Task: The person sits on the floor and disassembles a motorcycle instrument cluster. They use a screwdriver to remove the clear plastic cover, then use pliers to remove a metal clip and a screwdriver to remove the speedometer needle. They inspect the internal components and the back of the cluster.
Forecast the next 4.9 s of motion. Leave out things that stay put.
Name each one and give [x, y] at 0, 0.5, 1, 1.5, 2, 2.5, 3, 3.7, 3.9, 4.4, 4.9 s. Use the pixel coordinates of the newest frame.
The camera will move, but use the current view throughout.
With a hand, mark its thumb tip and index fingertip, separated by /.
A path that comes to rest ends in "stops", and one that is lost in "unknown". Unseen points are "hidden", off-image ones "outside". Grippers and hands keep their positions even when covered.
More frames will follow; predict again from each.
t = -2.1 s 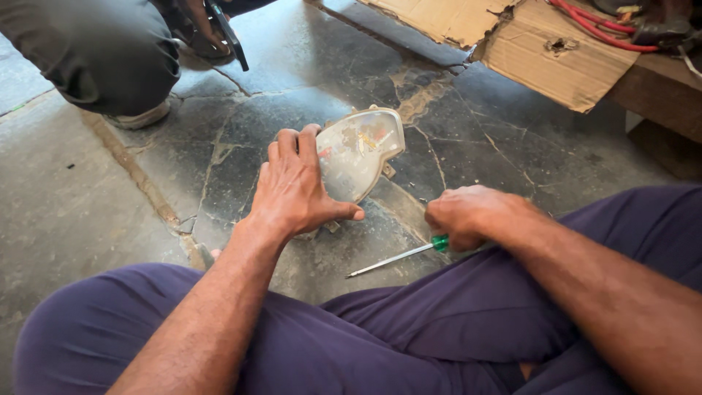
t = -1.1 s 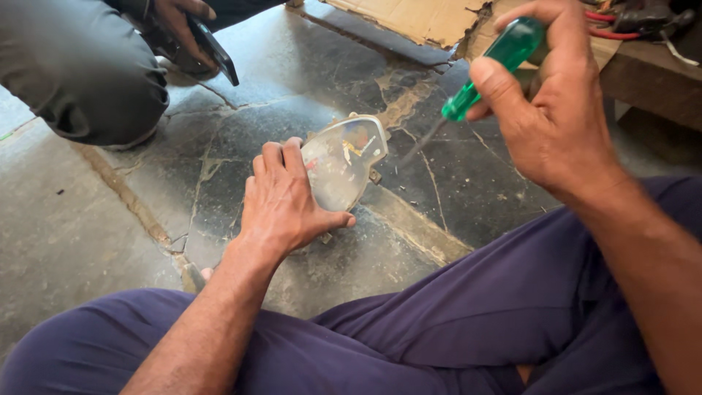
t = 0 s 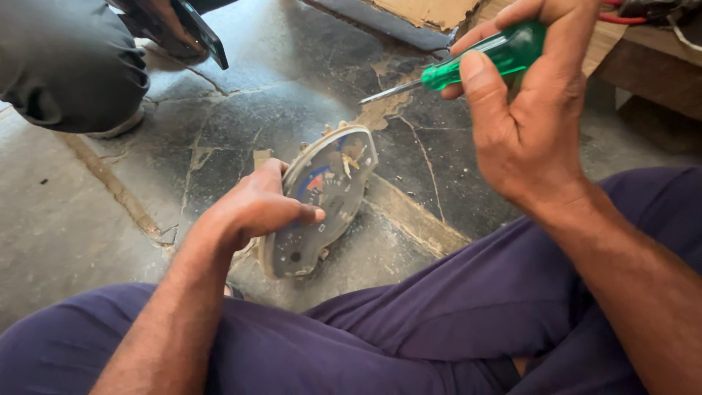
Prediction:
green-handled screwdriver: [452, 72] [428, 93] [421, 93] [415, 97] [411, 99] [414, 100] [413, 101] [419, 106] [414, 104] [408, 94] [412, 106]
right hand: [476, 58]/[512, 35] [451, 76]/[481, 52] [440, 76]/[470, 52] [424, 70]/[452, 69] [441, 92]/[444, 70] [436, 92]/[438, 78] [440, 83]/[443, 67] [450, 96]/[461, 64] [447, 87]/[466, 46] [436, 92]/[453, 49] [443, 103]/[454, 39]

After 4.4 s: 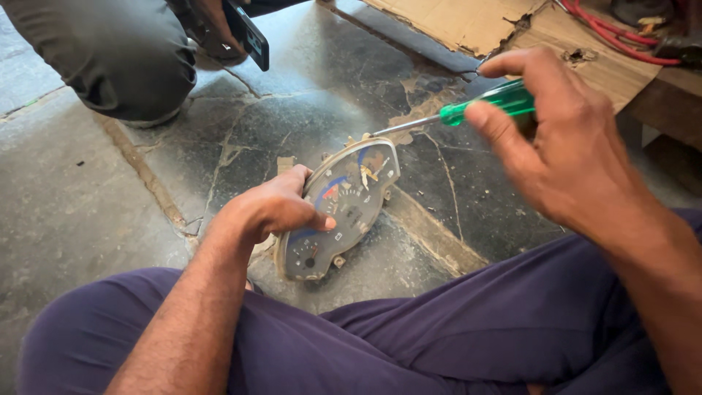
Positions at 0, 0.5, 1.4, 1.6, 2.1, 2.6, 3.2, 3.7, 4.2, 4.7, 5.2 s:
green-handled screwdriver: [455, 114] [461, 126] [470, 132] [511, 169] [450, 210] stops
clear plastic cluster cover: [339, 208] [341, 208] [340, 208] [344, 209] [345, 214] [353, 220] [352, 221] [356, 222] [369, 225] [369, 227] [363, 229]
instrument cluster with gray dial: [336, 211] [337, 210] [336, 210] [340, 211] [342, 215] [350, 221] [349, 222] [348, 222] [353, 223] [353, 225] [349, 227]
left hand: [333, 227]/[319, 186] [333, 228]/[319, 187] [333, 229]/[319, 185] [334, 227]/[319, 188] [340, 233]/[329, 188] [344, 241]/[334, 188] [350, 239]/[335, 194] [338, 174]/[345, 208] [346, 188]/[349, 203] [343, 179]/[340, 198] [338, 198]/[343, 208]
right hand: [475, 113]/[495, 75] [483, 124]/[499, 66] [506, 144]/[509, 111] [519, 184]/[532, 186] [418, 151]/[426, 151] [400, 150]/[410, 150] [418, 161]/[427, 179] [404, 178]/[416, 186] [348, 190]/[396, 190] [349, 195]/[388, 188] [349, 198]/[374, 187]

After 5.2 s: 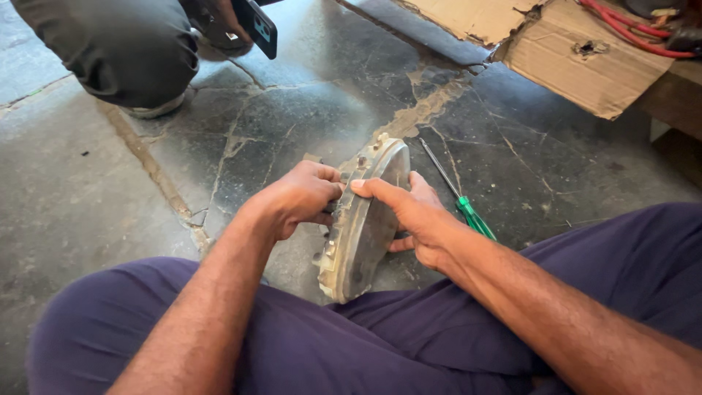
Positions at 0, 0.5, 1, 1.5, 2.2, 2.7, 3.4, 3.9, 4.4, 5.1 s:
clear plastic cluster cover: [372, 219] [370, 218] [367, 210] [371, 200] [358, 193] [327, 183] [319, 181] [335, 185] [318, 170] [243, 112]
instrument cluster with gray dial: [358, 217] [357, 216] [353, 208] [358, 198] [355, 196] [328, 190] [321, 186] [338, 193] [356, 193] [363, 199]
left hand: [346, 188]/[351, 198] [351, 160]/[362, 182] [341, 155]/[356, 177] [335, 150]/[355, 168] [325, 130]/[333, 157] [333, 148]/[298, 134] [350, 203]/[280, 124] [362, 211]/[309, 125] [349, 180]/[305, 123] [193, 80]/[255, 75]
right hand: [360, 188]/[383, 177] [360, 185]/[379, 178] [351, 179]/[383, 169] [347, 172]/[398, 153] [393, 160]/[386, 169] [395, 164]/[382, 166] [387, 160]/[377, 158] [382, 180]/[386, 166] [400, 177]/[401, 171] [414, 196]/[415, 179]

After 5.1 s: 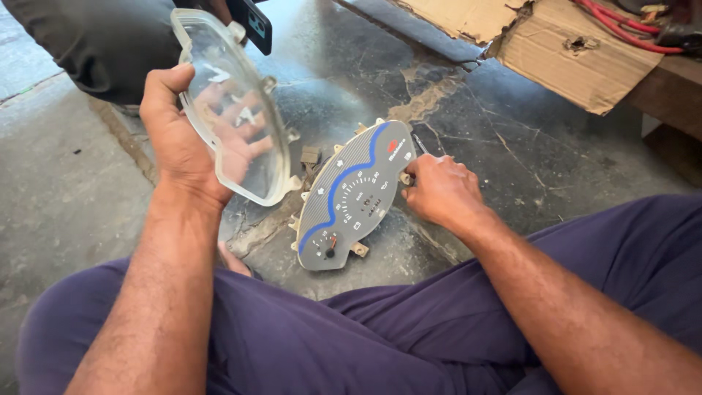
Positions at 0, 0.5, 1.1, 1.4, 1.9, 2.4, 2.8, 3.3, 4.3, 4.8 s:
clear plastic cluster cover: [233, 108] [282, 110] [328, 108] [296, 100] [351, 172] [356, 169] [369, 161] [510, 124] [506, 163] [506, 163]
instrument cluster with gray dial: [354, 195] [350, 202] [350, 202] [350, 202] [350, 202] [350, 202] [350, 202] [355, 197] [354, 199] [334, 213]
left hand: [181, 73]/[245, 70] [221, 87]/[266, 75] [267, 70]/[300, 74] [240, 59]/[298, 56] [318, 96]/[361, 115] [328, 105]/[367, 118] [305, 83]/[370, 117] [323, 153]/[320, 155] [341, 167]/[341, 161] [334, 168]/[330, 178]
right hand: [406, 193]/[407, 177] [379, 153]/[383, 169] [351, 160]/[356, 108] [299, 212]/[305, 136] [390, 128]/[382, 103] [387, 123]/[390, 121] [418, 91]/[409, 96] [582, 121]/[564, 117] [474, 119]/[478, 96] [453, 244]/[488, 226]

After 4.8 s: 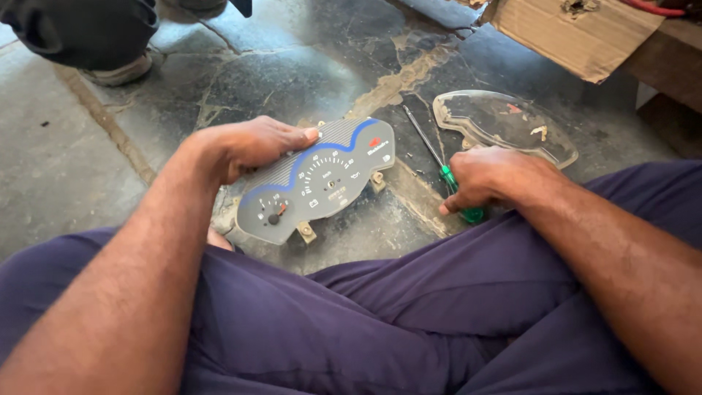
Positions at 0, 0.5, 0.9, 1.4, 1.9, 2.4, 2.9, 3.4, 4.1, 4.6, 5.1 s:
instrument cluster with gray dial: [319, 180] [318, 175] [320, 176] [325, 164] [327, 159] [320, 159] [317, 158] [320, 159] [328, 160] [332, 116] [339, 102]
left hand: [319, 132]/[316, 143] [315, 125]/[312, 140] [299, 125]/[306, 132] [304, 119]/[308, 116] [308, 113]/[308, 116] [304, 106]/[311, 108] [304, 105]/[314, 111] [303, 110]/[316, 110] [300, 113]/[323, 113] [288, 96]/[307, 101] [256, 40]/[309, 91]
right hand: [444, 213]/[480, 194] [403, 193]/[425, 154] [401, 196]/[421, 152] [394, 161]/[416, 109] [378, 163]/[388, 92] [322, 227]/[290, 153] [326, 216]/[290, 156] [324, 214]/[298, 160] [392, 130]/[400, 138] [418, 99]/[400, 96] [422, 79]/[410, 79]

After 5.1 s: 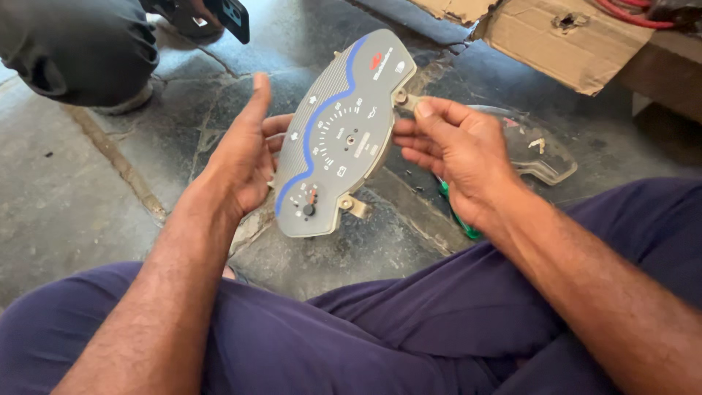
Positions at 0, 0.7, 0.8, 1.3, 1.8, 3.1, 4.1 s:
green-handled screwdriver: [446, 190] [446, 190] [446, 190] [446, 190] [446, 190] [435, 174] [486, 109]
instrument cluster with gray dial: [341, 134] [357, 140] [356, 138] [360, 147] [361, 147] [350, 168] [339, 180]
left hand: [259, 76]/[311, 120] [381, 179]/[299, 87] [378, 177]/[298, 85] [375, 172]/[296, 86] [375, 170]/[296, 85] [358, 208]/[311, 92] [311, 133]/[327, 150]
right hand: [421, 108]/[409, 107] [417, 113]/[408, 114] [415, 113]/[406, 115] [421, 111]/[412, 114] [423, 108]/[413, 111] [432, 206]/[437, 164] [486, 112]/[503, 90]

